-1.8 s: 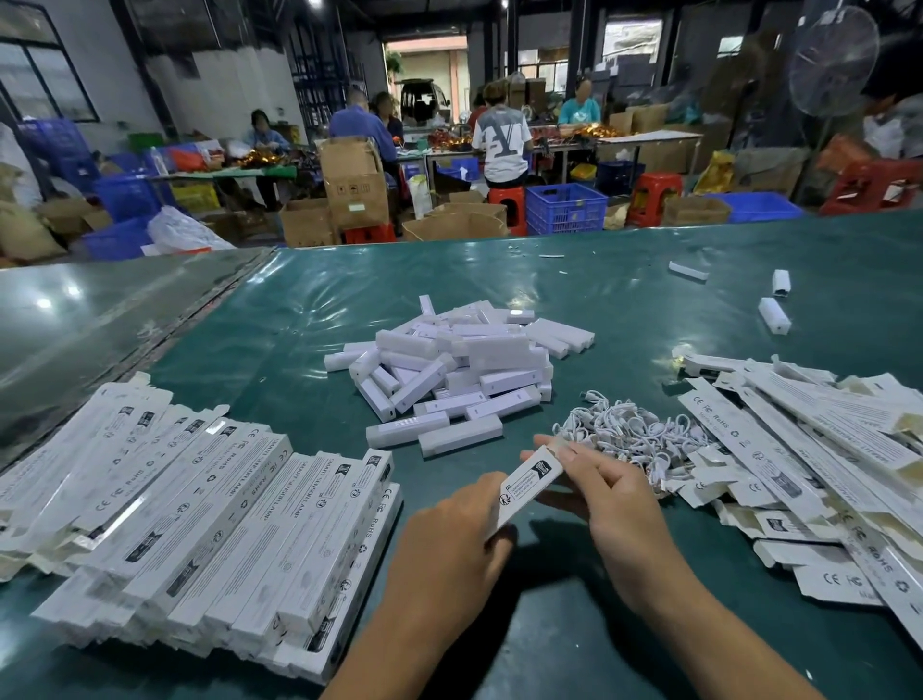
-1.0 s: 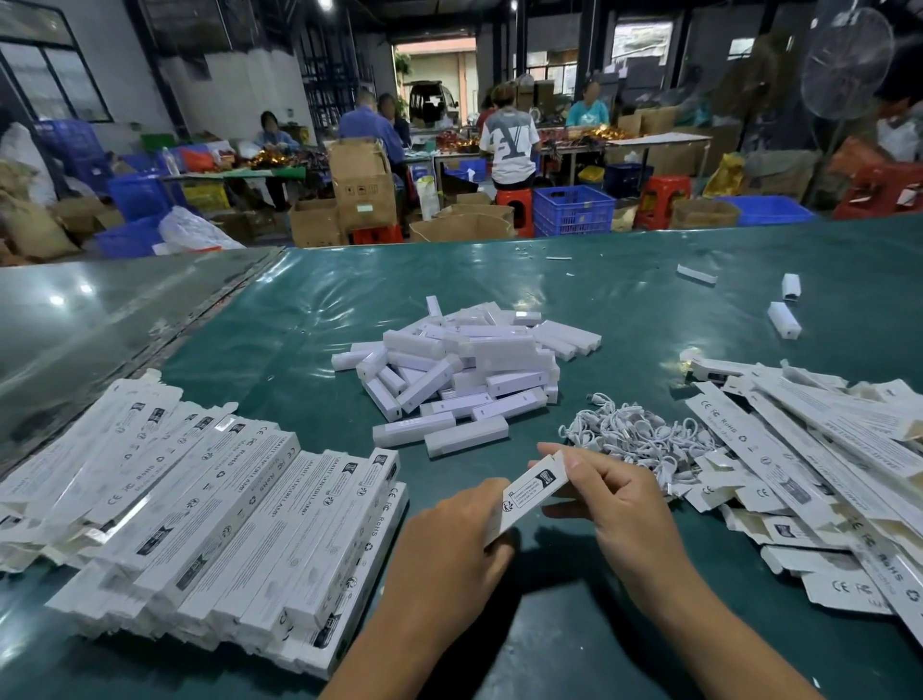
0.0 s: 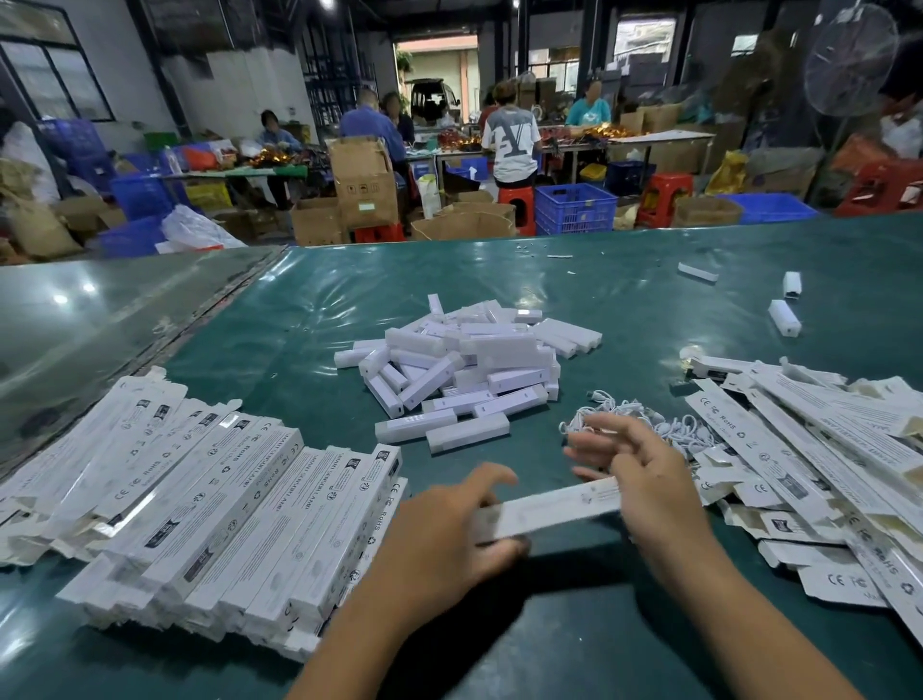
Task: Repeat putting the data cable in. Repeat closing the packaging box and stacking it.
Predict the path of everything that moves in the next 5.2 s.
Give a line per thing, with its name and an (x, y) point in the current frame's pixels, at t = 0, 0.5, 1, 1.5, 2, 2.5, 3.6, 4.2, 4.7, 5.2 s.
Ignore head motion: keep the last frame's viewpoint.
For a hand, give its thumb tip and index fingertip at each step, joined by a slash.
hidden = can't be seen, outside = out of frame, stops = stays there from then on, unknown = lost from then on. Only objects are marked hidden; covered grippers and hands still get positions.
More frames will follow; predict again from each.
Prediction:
long white printed packaging box: (548, 509) (435, 502) (480, 468) (496, 476) (504, 501) (495, 496) (480, 460) (492, 459) (508, 504) (486, 494)
small white rectangular lamp: (469, 433) (463, 435) (457, 436) (602, 454) (610, 431) (585, 449) hidden hidden hidden hidden
coiled white data cable: hidden hidden hidden hidden hidden hidden (633, 499) (608, 484) (550, 499) (534, 495)
left hand: (529, 534)/(519, 478) (458, 440)/(456, 432) (522, 477)/(491, 485) (503, 490)/(477, 499) (512, 514)/(480, 515) (510, 502)/(477, 512) (514, 471)/(490, 474) (527, 482)/(512, 486) (558, 507)/(554, 507) (537, 492)/(523, 486)
right hand: (617, 463)/(580, 425) (448, 429)/(454, 411) (460, 428)/(462, 415) (617, 423)/(595, 405) (652, 395)/(630, 416) (626, 412)/(611, 437) (646, 412)/(640, 415) (612, 488)/(635, 498) (553, 488)/(549, 486) (537, 501)/(531, 488)

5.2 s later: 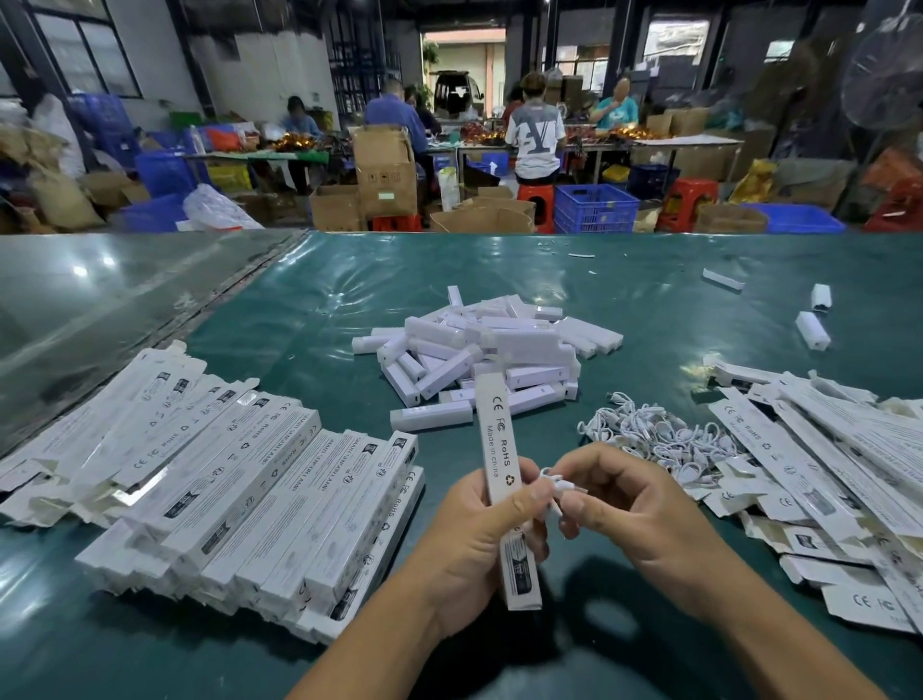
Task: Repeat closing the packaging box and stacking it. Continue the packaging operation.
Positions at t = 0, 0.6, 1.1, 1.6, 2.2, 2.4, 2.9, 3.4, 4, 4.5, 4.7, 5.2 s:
long white printed packaging box: (506, 488) (495, 483) (493, 474) (534, 478) (539, 494) (541, 491) (542, 489) (537, 478) (535, 479) (554, 504) (568, 504) (576, 504)
coiled white data cable: (558, 492) (552, 492) (553, 482) (628, 423) (597, 456) (596, 452) (595, 453) hidden hidden hidden hidden hidden
left hand: (560, 489)/(544, 483) (556, 483)/(542, 484) (551, 475)/(541, 479) (537, 494)/(508, 495) (529, 509)/(517, 494) (533, 510)/(514, 497) (529, 513)/(514, 500) (538, 496)/(517, 493) (562, 496)/(543, 425) (574, 508)/(554, 445) (596, 522)/(548, 447) (596, 519)/(574, 442)
right hand: (561, 498)/(553, 485) (540, 516)/(545, 479) (548, 498)/(539, 462) (647, 432)/(635, 412) (601, 456)/(591, 447) (604, 455)/(602, 440) (598, 455)/(585, 457) (611, 442)/(586, 429) (590, 470)/(558, 442) (622, 443)/(569, 441) (591, 471)/(577, 451) (602, 457)/(580, 440)

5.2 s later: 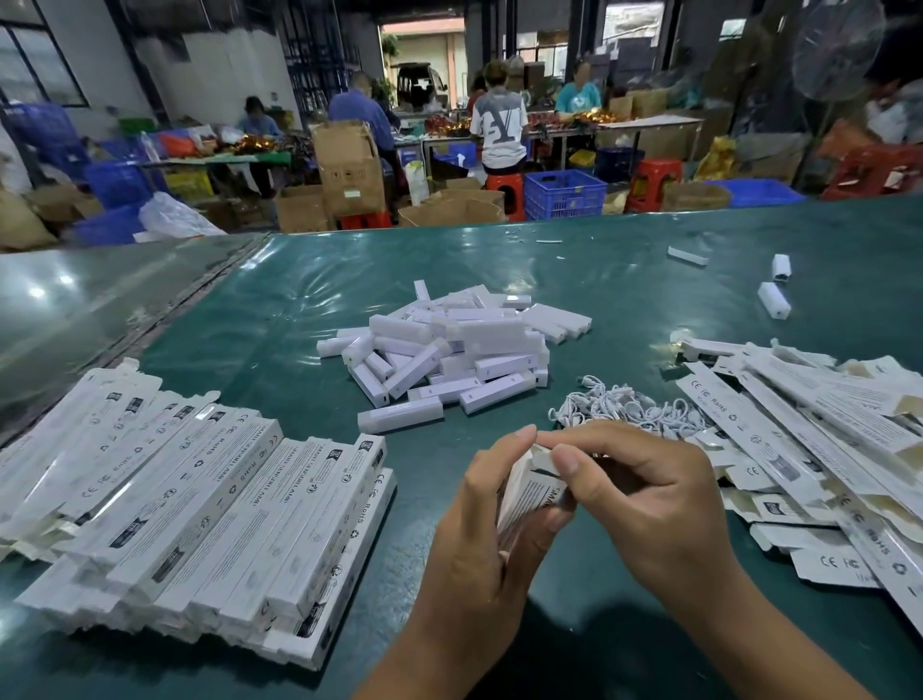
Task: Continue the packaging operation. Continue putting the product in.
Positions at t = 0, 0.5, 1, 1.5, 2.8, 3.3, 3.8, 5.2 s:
long white printed packaging box: (525, 498) (516, 491) (552, 479) (540, 512) (224, 516) stops
long white printed packaging box: (750, 436) (750, 436) (750, 436) (750, 436) (750, 436) (750, 432) (470, 515) (493, 544)
left hand: (558, 509)/(530, 431) (544, 496)/(524, 446) (545, 517)/(536, 477) (490, 461)/(506, 449) (308, 450)/(258, 402) (531, 523)/(528, 495) (517, 473)/(502, 460) (531, 541)/(541, 512)
right hand: (559, 445)/(536, 428) (574, 449)/(534, 431) (603, 411)/(599, 395) (568, 426)/(539, 420) (588, 422)/(581, 419) (737, 457)/(749, 418) (495, 518)/(482, 489) (540, 466)/(521, 452)

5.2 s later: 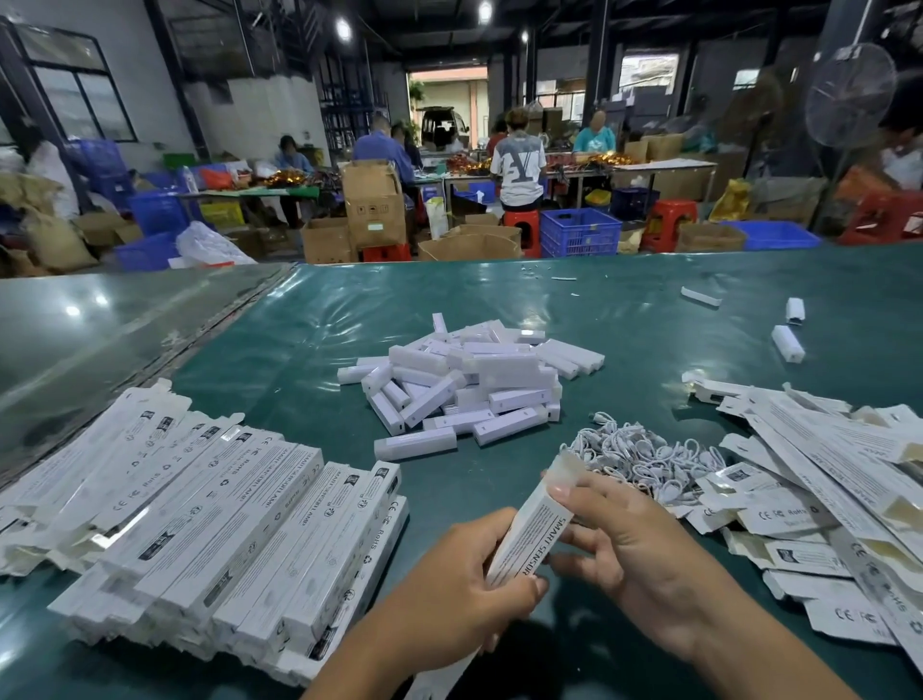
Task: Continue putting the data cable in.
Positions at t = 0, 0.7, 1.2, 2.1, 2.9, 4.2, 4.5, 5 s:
long white printed packaging box: (505, 573) (503, 576) (525, 586) (497, 501) (465, 494) (449, 496) (468, 484) (513, 517)
small white rectangular lamp: (415, 443) (415, 443) (415, 443) (415, 443) (415, 443) (508, 518) (546, 497) (631, 448)
left hand: (540, 574)/(552, 547) (544, 569)/(557, 540) (560, 591)/(555, 567) (533, 521)/(520, 461) (505, 494)/(497, 480) (510, 483)/(490, 481) (517, 496)/(492, 484) (543, 534)/(513, 515)
right hand: (551, 500)/(532, 486) (565, 478)/(534, 455) (606, 460)/(544, 452) (567, 522)/(532, 494) (614, 470)/(620, 474) (496, 559)/(491, 487) (524, 507)/(549, 433) (651, 420)/(668, 429)

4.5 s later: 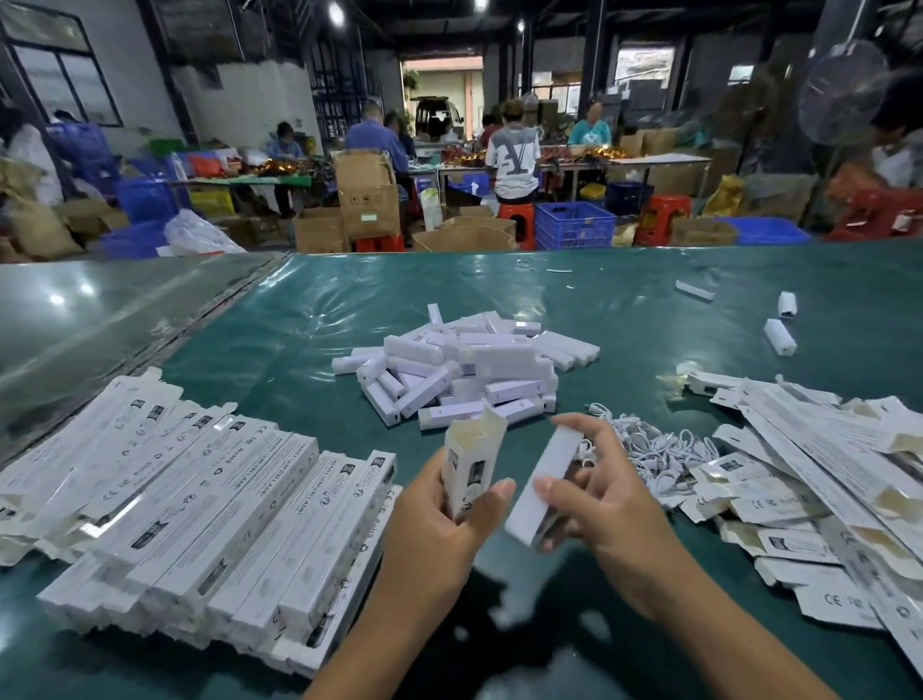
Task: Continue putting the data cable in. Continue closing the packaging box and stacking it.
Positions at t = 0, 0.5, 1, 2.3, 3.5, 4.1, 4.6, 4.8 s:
long white printed packaging box: (469, 471) (511, 504) (510, 503) (481, 470) (465, 458) (507, 492) (501, 483) (507, 489)
small white rectangular lamp: (544, 485) (632, 435) (622, 452) hidden hidden hidden hidden hidden
coiled white data cable: hidden hidden hidden (569, 480) (561, 453) (556, 451) (542, 443) (544, 464)
left hand: (515, 484)/(490, 473) (541, 522)/(510, 504) (538, 518)/(513, 500) (519, 488)/(472, 502) (501, 477)/(472, 479) (524, 505)/(511, 496) (518, 498)/(500, 492) (523, 501)/(508, 495)
right hand: (522, 495)/(547, 422) (650, 408)/(667, 417) (634, 424)/(650, 432) (551, 499)/(563, 475) (554, 459)/(564, 450) (562, 457)/(553, 439) (564, 464)/(540, 442) (557, 465)/(537, 441)

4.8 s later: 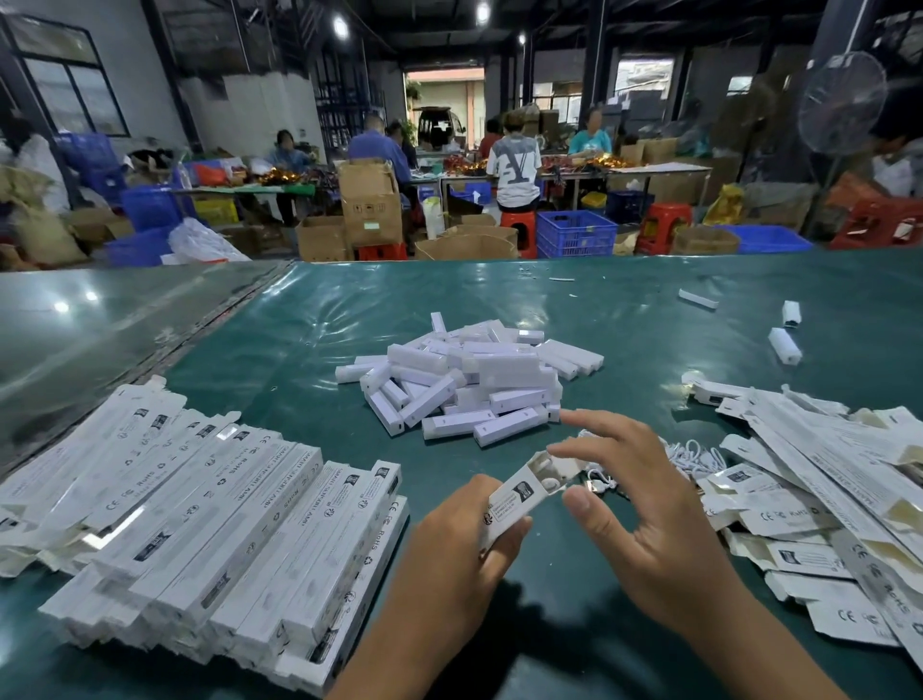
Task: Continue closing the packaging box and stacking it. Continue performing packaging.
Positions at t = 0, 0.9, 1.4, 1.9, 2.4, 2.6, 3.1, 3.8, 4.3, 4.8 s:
long white printed packaging box: (513, 501) (509, 493) (497, 488) (502, 519) (520, 546) stops
left hand: (530, 513)/(514, 507) (528, 511)/(512, 502) (540, 511)/(511, 489) (524, 503)/(512, 458) (550, 521)/(513, 474) (560, 528)/(526, 472) (559, 531)/(523, 472) (554, 523)/(527, 472) (548, 522)/(535, 469) (561, 547)/(525, 481)
right hand: (565, 478)/(545, 453) (540, 496)/(520, 464) (548, 499)/(527, 446) (558, 504)/(530, 452) (556, 485)/(532, 472) (556, 479)/(543, 475) (565, 483)/(546, 467) (564, 485)/(542, 469) (562, 489)/(538, 470) (539, 506)/(539, 479)

